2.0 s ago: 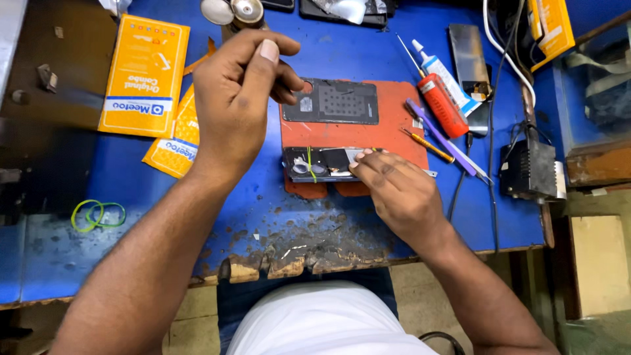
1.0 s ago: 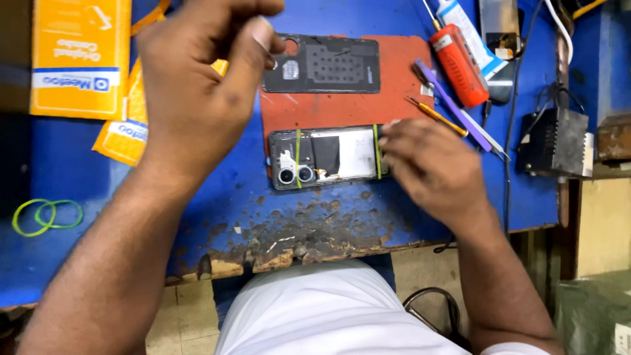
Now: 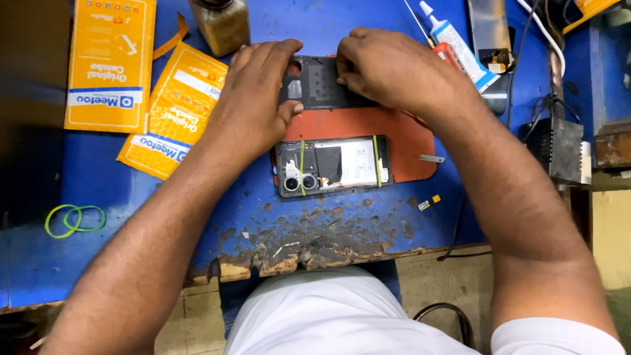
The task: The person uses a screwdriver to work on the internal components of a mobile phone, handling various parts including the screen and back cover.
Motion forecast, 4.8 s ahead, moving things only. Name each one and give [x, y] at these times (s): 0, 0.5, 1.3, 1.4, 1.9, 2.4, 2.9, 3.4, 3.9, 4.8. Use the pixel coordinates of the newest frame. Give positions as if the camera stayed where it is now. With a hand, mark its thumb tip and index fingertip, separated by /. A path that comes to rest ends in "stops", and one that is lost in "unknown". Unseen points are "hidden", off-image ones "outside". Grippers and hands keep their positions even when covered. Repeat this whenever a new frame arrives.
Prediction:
black phone back cover: [327, 83] [338, 81] [295, 38] [284, 44] [279, 53] [287, 92] [267, 132] [265, 130] [265, 128] [267, 134]
red electric screwdriver tool: [448, 56] [448, 56] [453, 51] [446, 56] [480, 36] [427, 87] [418, 98] stops
left hand: [300, 109]/[297, 43] [288, 94]/[312, 48] [295, 62]/[297, 38] [286, 55]/[286, 27] [271, 43]/[280, 12] [251, 26]/[317, 42] [284, 71]/[313, 124] [282, 69]/[309, 120] [279, 67]/[309, 119] [284, 75]/[313, 121]
right hand: [342, 78]/[347, 66] [380, 103]/[384, 90] [429, 43]/[435, 29] [433, 64]/[454, 36] [458, 49]/[486, 32] [415, 103]/[422, 71] [414, 100]/[411, 75] [412, 103]/[413, 77] [415, 101]/[415, 78] [412, 100]/[411, 74]

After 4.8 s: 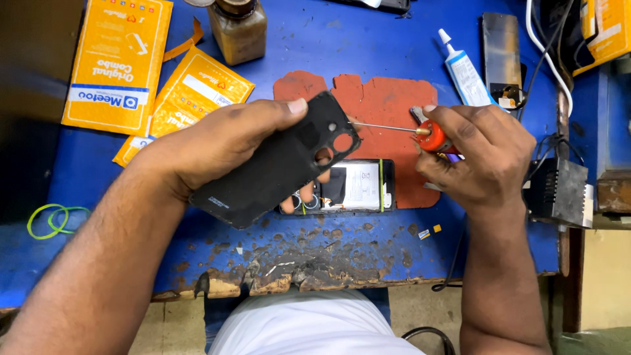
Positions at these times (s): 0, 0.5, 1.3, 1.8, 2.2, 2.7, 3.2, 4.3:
black phone back cover: [275, 161] [272, 162] [273, 159] [272, 159] [273, 152] [279, 147] [279, 147] [288, 138]
left hand: [300, 103]/[324, 150] [301, 104]/[322, 151] [296, 99]/[317, 151] [293, 101]/[318, 151] [288, 91]/[320, 143] [287, 83]/[325, 131] [286, 80]/[326, 131] [273, 72]/[336, 112]

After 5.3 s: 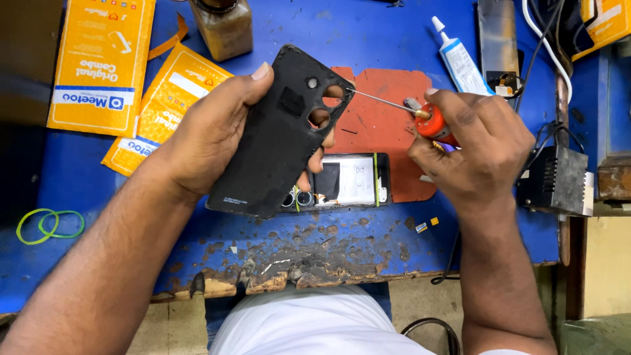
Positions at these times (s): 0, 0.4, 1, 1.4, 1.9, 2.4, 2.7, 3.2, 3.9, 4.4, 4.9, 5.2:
black phone back cover: [279, 132] [277, 132] [279, 131] [281, 130] [280, 128] [280, 126] [281, 124] [282, 120] [281, 117] [286, 122] stops
red electric screwdriver tool: [434, 123] [431, 126] [430, 127] [424, 127] [421, 128] [415, 131] [410, 136] [409, 133] [413, 131] [416, 128] [413, 130] [410, 134]
left hand: [262, 63]/[327, 105] [259, 63]/[322, 105] [259, 62]/[326, 102] [256, 63]/[330, 90] [257, 61]/[328, 85] [255, 59]/[326, 81] [251, 55]/[325, 75] [297, 102]/[314, 76] [294, 102]/[308, 89] [301, 106]/[313, 90] stops
right hand: [424, 124]/[432, 94] [422, 126]/[429, 98] [420, 126]/[426, 99] [417, 129]/[423, 102] [417, 132]/[419, 104] [409, 136]/[413, 104] [402, 141]/[407, 107] [404, 138]/[408, 107] [410, 135]/[412, 106] [412, 132]/[414, 98] [410, 134]/[411, 106] [407, 139]/[408, 106]

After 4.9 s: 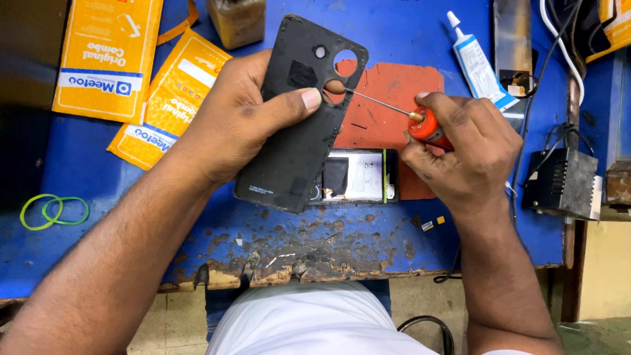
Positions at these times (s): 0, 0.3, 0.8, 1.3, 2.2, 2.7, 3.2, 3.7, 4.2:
black phone back cover: [301, 114] [300, 112] [299, 111] [290, 102] [283, 100] [277, 94] [269, 87] [264, 83] [251, 76]
red electric screwdriver tool: [427, 126] [425, 130] [424, 129] [406, 139] [396, 146] [386, 153] [382, 156] [378, 159] [381, 162]
left hand: [315, 100]/[330, 82] [314, 99]/[328, 78] [315, 95]/[326, 79] [302, 79]/[314, 65] [290, 71]/[302, 58] [284, 64]/[297, 51] [272, 55]/[287, 43] [266, 49]/[277, 37] [247, 36]/[258, 26]
right hand: [423, 130]/[427, 101] [420, 136]/[425, 101] [418, 136]/[424, 103] [399, 145]/[403, 110] [391, 151]/[389, 120] [385, 157]/[380, 127] [382, 159]/[375, 131] [379, 161]/[370, 133] [374, 168]/[372, 139]

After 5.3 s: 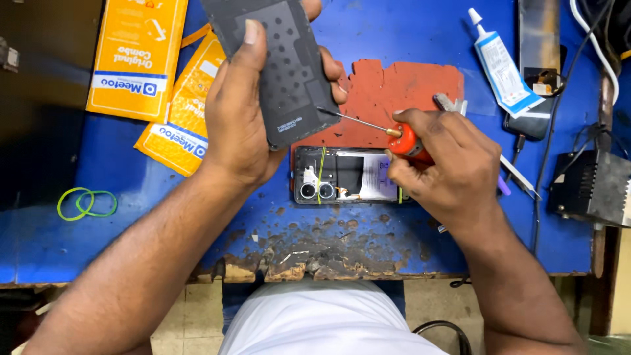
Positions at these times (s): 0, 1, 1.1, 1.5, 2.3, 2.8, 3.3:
black phone back cover: [268, 49] [263, 51] [265, 52] [261, 52] [233, 47] [225, 45] [225, 47]
red electric screwdriver tool: [408, 142] [411, 140] [411, 142] [406, 144] [399, 140] [394, 147] [393, 147]
left hand: [246, 25]/[312, 9] [273, 37]/[307, 38] [274, 39]/[308, 43] [275, 38]/[305, 48] [276, 62]/[292, 22] [285, 90]/[287, 25] [285, 96]/[289, 28]
right hand: [400, 150]/[403, 115] [405, 147]/[409, 118] [404, 149]/[407, 116] [401, 151]/[403, 118] [390, 143]/[397, 113] [386, 149]/[391, 118] [385, 153]/[388, 121]

